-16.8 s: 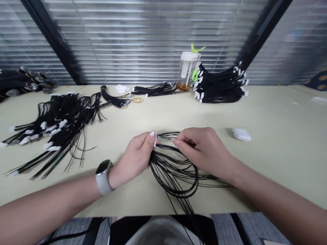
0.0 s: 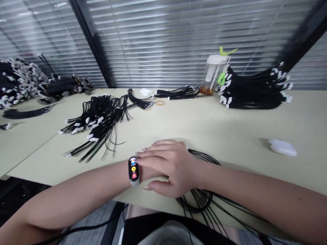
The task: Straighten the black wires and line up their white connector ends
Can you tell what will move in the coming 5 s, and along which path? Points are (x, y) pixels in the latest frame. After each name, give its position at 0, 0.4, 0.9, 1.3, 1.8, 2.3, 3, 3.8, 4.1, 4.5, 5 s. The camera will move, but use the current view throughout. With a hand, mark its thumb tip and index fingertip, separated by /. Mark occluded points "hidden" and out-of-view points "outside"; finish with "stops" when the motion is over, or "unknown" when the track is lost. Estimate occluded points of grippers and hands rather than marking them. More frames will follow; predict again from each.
looped black wire bundle with white connectors: hidden hidden (196, 159) (194, 148) (198, 163) (201, 164) (204, 168) (204, 169) (202, 171) (201, 169) (201, 159)
right hand: (146, 187)/(136, 162) (140, 201)/(122, 167) (205, 117)/(195, 106) (227, 161)/(237, 171) (220, 150)/(216, 150) (202, 166)/(208, 182) (196, 163)/(201, 173) (284, 107)/(265, 104) (222, 136)/(217, 137) (223, 134)/(225, 141) (304, 205)/(295, 210)

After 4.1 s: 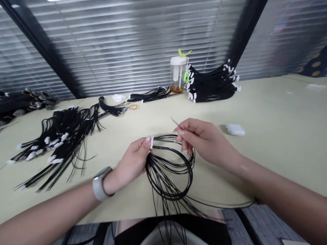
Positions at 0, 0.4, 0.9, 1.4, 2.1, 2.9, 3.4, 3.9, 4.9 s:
looped black wire bundle with white connectors: (169, 168) (167, 166) (160, 157) (161, 156) (169, 158) (161, 156) (167, 160) (167, 160) (171, 167)
left hand: (153, 139)/(153, 153) (150, 137)/(150, 150) (140, 132)/(142, 146) (133, 131)/(140, 144) (143, 133)/(148, 141) (136, 130)/(141, 139) (141, 137)/(147, 144) (143, 130)/(145, 144) (143, 139)/(149, 146)
right hand: (180, 132)/(177, 133) (179, 130)/(183, 136) (221, 180)/(223, 184) (183, 153)/(186, 164) (157, 154)/(164, 163) (165, 151)/(169, 164) (156, 160)/(157, 167) (157, 158)/(160, 166) (157, 162)/(167, 175)

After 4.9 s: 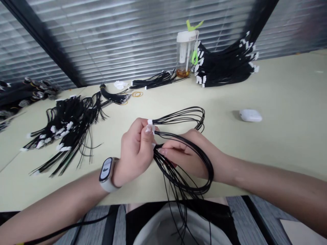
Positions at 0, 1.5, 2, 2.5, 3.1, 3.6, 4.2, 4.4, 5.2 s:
looped black wire bundle with white connectors: (180, 155) (176, 161) (180, 166) (179, 164) (181, 164) (180, 165) (175, 153) (172, 147) (178, 154)
left hand: (149, 125)/(155, 134) (157, 123)/(153, 142) (161, 126)/(158, 144) (161, 127)/(157, 146) (163, 128)/(158, 146) (163, 129)/(159, 146) (155, 122)/(153, 140) (151, 120)/(151, 137) (155, 122)/(154, 140)
right hand: (165, 150)/(175, 164) (180, 130)/(179, 135) (174, 132)/(175, 137) (175, 133)/(176, 140) (174, 132)/(175, 138) (173, 135)/(174, 140) (179, 133)/(184, 125) (181, 136)/(198, 140) unknown

